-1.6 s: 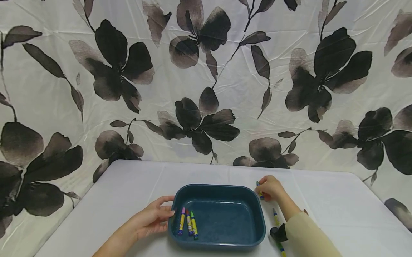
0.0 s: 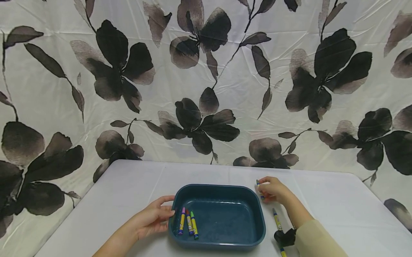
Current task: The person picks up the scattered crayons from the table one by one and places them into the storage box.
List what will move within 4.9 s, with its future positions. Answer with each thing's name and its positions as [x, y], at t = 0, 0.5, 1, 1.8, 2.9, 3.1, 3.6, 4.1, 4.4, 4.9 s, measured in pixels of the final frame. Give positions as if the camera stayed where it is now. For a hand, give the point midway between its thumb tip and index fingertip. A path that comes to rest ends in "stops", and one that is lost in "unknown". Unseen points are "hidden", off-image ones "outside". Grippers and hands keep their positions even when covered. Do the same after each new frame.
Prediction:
dark green crayon with yellow wrapper: [260, 190] [259, 189] [257, 189] [257, 188] [239, 196] [234, 200] [224, 211] [220, 213] [198, 224] [198, 224]
right hand: [252, 186] [251, 184] [248, 185] [247, 183] [229, 189] [225, 193] [216, 205] [212, 207] [211, 205] [217, 198]

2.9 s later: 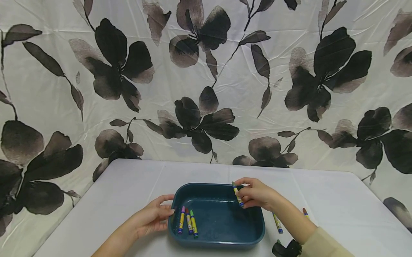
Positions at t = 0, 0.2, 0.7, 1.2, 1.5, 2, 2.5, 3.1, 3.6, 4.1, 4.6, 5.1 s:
dark green crayon with yellow wrapper: [238, 195] [233, 199] [224, 210] [220, 212] [198, 222] stops
right hand: [228, 188] [224, 192] [215, 204] [212, 206] [210, 204] [217, 197] [227, 194] [237, 192] [246, 192] [256, 190] [266, 196] [278, 199]

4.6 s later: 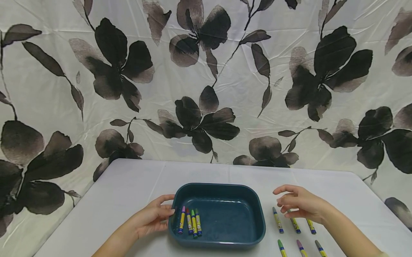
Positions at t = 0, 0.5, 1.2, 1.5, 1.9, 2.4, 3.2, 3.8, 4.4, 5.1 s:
right hand: [267, 195] [279, 199] [289, 203] [292, 204] [296, 207] [300, 210] [299, 211] [296, 213] [295, 212] [293, 209]

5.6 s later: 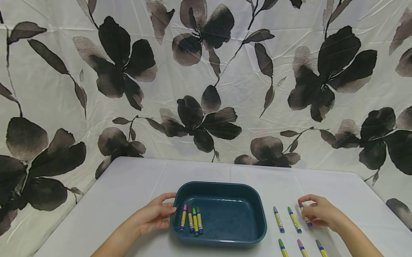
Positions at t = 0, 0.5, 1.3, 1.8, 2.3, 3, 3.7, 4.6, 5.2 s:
reddish-brown crayon with yellow wrapper: [305, 214] [302, 212] [294, 209] [292, 207] [284, 206] [275, 207] [263, 205] [250, 198] [240, 199]
right hand: [292, 206] [290, 203] [283, 200] [279, 199] [272, 198] [262, 197] [251, 196] [238, 189] [229, 190]

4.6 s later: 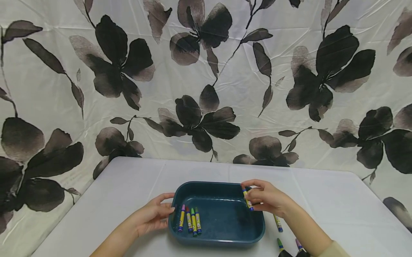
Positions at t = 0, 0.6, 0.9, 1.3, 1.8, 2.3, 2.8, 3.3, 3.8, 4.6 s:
reddish-brown crayon with yellow wrapper: [248, 198] [238, 199] [232, 203] [228, 209] [221, 214] [217, 216] [215, 215] [203, 224] stops
right hand: [236, 189] [227, 190] [222, 194] [218, 200] [211, 205] [207, 208] [205, 207] [208, 203] [214, 200] [226, 192]

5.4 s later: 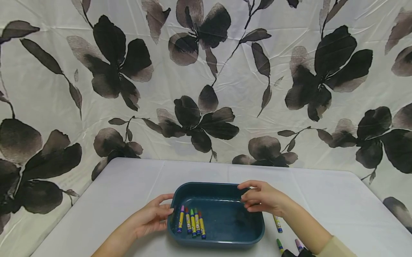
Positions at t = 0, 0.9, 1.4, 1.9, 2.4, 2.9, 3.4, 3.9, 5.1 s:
right hand: [234, 191] [245, 193] [251, 193] [258, 195] [265, 196] [269, 200] [275, 203] [281, 206] [278, 213]

